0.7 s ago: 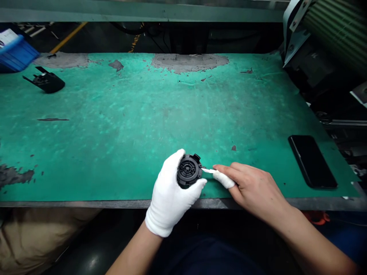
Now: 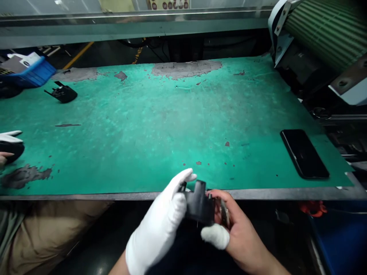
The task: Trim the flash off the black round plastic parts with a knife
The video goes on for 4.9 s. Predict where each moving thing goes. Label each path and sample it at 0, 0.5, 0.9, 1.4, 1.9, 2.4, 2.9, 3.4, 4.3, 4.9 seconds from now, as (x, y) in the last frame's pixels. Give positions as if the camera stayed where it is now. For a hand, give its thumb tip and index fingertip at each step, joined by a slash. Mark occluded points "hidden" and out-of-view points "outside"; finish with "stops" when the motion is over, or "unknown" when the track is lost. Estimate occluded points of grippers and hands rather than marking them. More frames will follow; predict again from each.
small trimming knife: (224, 214) (228, 214) (215, 202) (211, 198) (210, 196) (221, 209) (231, 201) (222, 201) (209, 205) (207, 198)
black round plastic part: (198, 205) (202, 196) (202, 193) (202, 193) (200, 193) (201, 195) (215, 214) (199, 209) (196, 203) (194, 197)
left hand: (183, 199)/(189, 174) (208, 202)/(201, 185) (206, 198)/(200, 185) (203, 195)/(200, 185) (200, 195)/(199, 185) (203, 196)/(202, 186) (218, 253)/(198, 181) (202, 218)/(194, 184) (200, 206)/(201, 192) (199, 202)/(202, 193)
right hand: (202, 233)/(202, 195) (233, 213)/(214, 212) (220, 203)/(217, 222) (216, 200)/(225, 217) (213, 195)/(217, 212) (212, 215)/(209, 191) (216, 211)/(204, 211) (222, 204)/(208, 213) (213, 214)/(204, 214) (210, 201)/(202, 210)

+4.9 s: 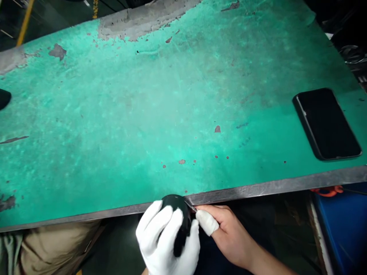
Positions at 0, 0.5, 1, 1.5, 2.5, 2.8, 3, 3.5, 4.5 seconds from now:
small trimming knife: (195, 209) (197, 208) (195, 206) (195, 212) (196, 207) (194, 205) (203, 212) (199, 209) (227, 225)
black round plastic part: (175, 216) (176, 215) (175, 201) (170, 222) (171, 215) (171, 213) (168, 218) (172, 242) hidden
left hand: (185, 216)/(183, 215) (188, 216)/(183, 219) (188, 214)/(185, 225) (191, 220)/(190, 229) (189, 229)/(193, 234) (189, 224)/(194, 234) (192, 220)/(192, 230) (192, 222)/(194, 234) outside/(169, 211)
right hand: (198, 214)/(189, 225) (200, 215)/(198, 231) (198, 214)/(195, 224) (201, 217)/(191, 219) (197, 212)/(197, 230) (197, 212)/(198, 229) (205, 216)/(193, 215) (202, 217)/(192, 216) (212, 239)/(221, 250)

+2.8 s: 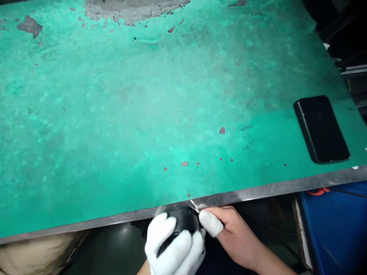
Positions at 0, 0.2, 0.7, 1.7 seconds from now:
small trimming knife: (198, 210) (208, 218) (203, 214) (237, 233)
black round plastic part: (182, 226) (186, 236) (203, 273) hidden
left hand: (191, 230)/(198, 242) (196, 226)/(198, 238) (197, 230)/(203, 243) outside/(176, 222)
right hand: (203, 218)/(203, 236) (211, 222)/(197, 221) (207, 223)/(195, 222) (224, 249)/(231, 258)

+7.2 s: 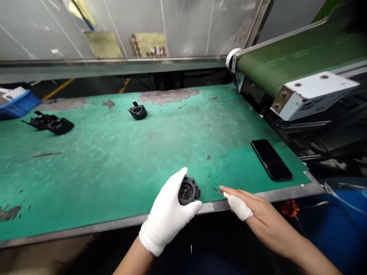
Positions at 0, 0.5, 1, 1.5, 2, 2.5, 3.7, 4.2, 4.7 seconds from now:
small trimming knife: (225, 195) (210, 197) (224, 182) (202, 193) (218, 169) (197, 185) (202, 189) (194, 199) (194, 202)
black round plastic part: (188, 192) (185, 193) (179, 197) (174, 196) (174, 198) (160, 193) (167, 203) (167, 205) (168, 206)
left hand: (195, 201)/(185, 169) (200, 203)/(186, 171) (181, 204)/(186, 177) (194, 209)/(174, 174) (185, 213)/(176, 174) (181, 203)/(157, 171) (177, 219)/(174, 178) (177, 219)/(173, 181) (187, 227)/(174, 181)
right hand: (235, 204)/(219, 190) (231, 205)/(211, 192) (238, 189)/(224, 180) (215, 196)/(202, 190) (230, 173)/(218, 167) (207, 189)/(197, 183) (215, 194)/(201, 190) (207, 204)/(193, 198) (209, 206)/(195, 199)

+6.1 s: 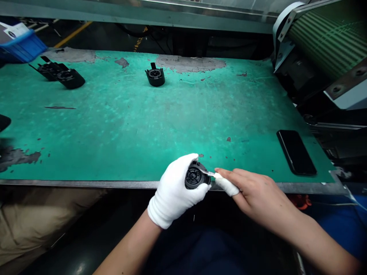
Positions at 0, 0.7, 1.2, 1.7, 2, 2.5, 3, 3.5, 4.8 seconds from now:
small trimming knife: (214, 174) (214, 172) (210, 166) (204, 168) (203, 167) (205, 166) (209, 162) (208, 169) (209, 169)
black round plastic part: (196, 176) (195, 175) (190, 159) (193, 164) stops
left hand: (205, 181)/(198, 156) (204, 182)/(200, 154) (206, 180)/(187, 138) (213, 179)/(192, 145) (209, 173)/(191, 145) (212, 176)/(191, 145) (212, 176)/(192, 145) (212, 174)/(193, 145) (212, 177)/(195, 147)
right hand: (232, 185)/(215, 171) (230, 182)/(216, 170) (227, 175)/(211, 164) (217, 174)/(206, 167) (216, 172)/(205, 166) (218, 172)/(208, 166) (219, 167)/(207, 163) (221, 180)/(210, 178) (222, 178)/(209, 177)

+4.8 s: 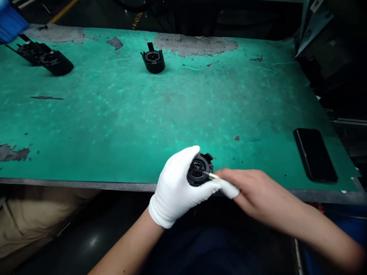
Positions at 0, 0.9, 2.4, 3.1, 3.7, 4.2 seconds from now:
small trimming knife: (213, 176) (214, 169) (216, 167) (219, 174) (212, 188) (229, 140)
black round plastic part: (199, 170) (199, 171) (200, 171) (199, 172) (201, 173) (210, 162)
left hand: (218, 186)/(198, 150) (219, 187)/(201, 153) (220, 193)/(202, 150) (222, 196)/(204, 154) (222, 194)/(204, 153) (231, 217)/(212, 182)
right hand: (229, 187)/(214, 186) (234, 180)/(219, 176) (234, 176)/(220, 170) (240, 184)/(224, 183) (239, 203)/(223, 204) (227, 159)/(219, 148)

